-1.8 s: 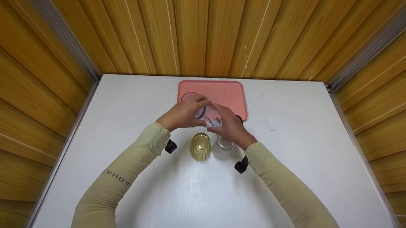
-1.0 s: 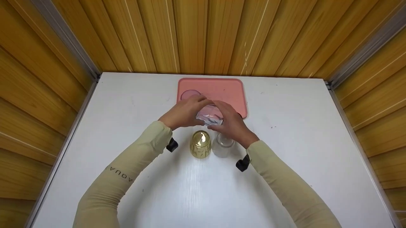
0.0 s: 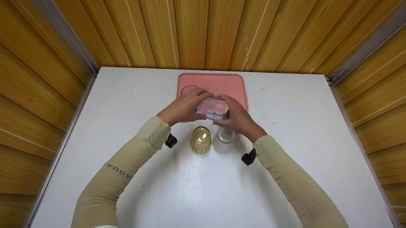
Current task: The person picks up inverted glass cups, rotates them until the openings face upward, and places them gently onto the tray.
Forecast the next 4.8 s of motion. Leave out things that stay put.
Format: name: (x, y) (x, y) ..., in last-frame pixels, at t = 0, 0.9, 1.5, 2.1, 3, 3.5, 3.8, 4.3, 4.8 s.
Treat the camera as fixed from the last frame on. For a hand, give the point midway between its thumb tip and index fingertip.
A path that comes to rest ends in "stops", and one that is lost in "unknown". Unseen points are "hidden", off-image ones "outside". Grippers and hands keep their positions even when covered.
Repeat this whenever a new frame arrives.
left hand: (213, 110) (213, 109) (218, 112) (220, 112) (218, 109) (218, 107) (219, 107) (218, 106) (221, 103)

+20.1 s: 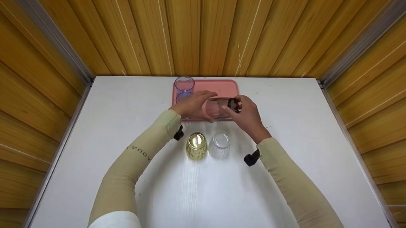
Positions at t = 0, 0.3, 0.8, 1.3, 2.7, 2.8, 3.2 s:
left hand: (219, 110) (219, 111) (219, 111) (220, 113) (224, 112) (225, 110) (225, 104)
right hand: (231, 105) (230, 105) (231, 107) (229, 110) (224, 115) stops

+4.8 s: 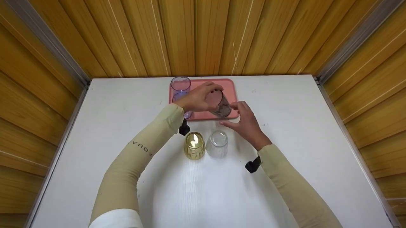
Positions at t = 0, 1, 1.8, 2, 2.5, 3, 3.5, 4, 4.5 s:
dark gray glass cup: (218, 104) (225, 103) (225, 103) (225, 103) (227, 104) stops
left hand: (224, 102) (234, 103) (235, 104) (235, 104) (237, 104) (239, 104) (239, 103) (235, 104) (231, 106)
right hand: (228, 117) (218, 139) stops

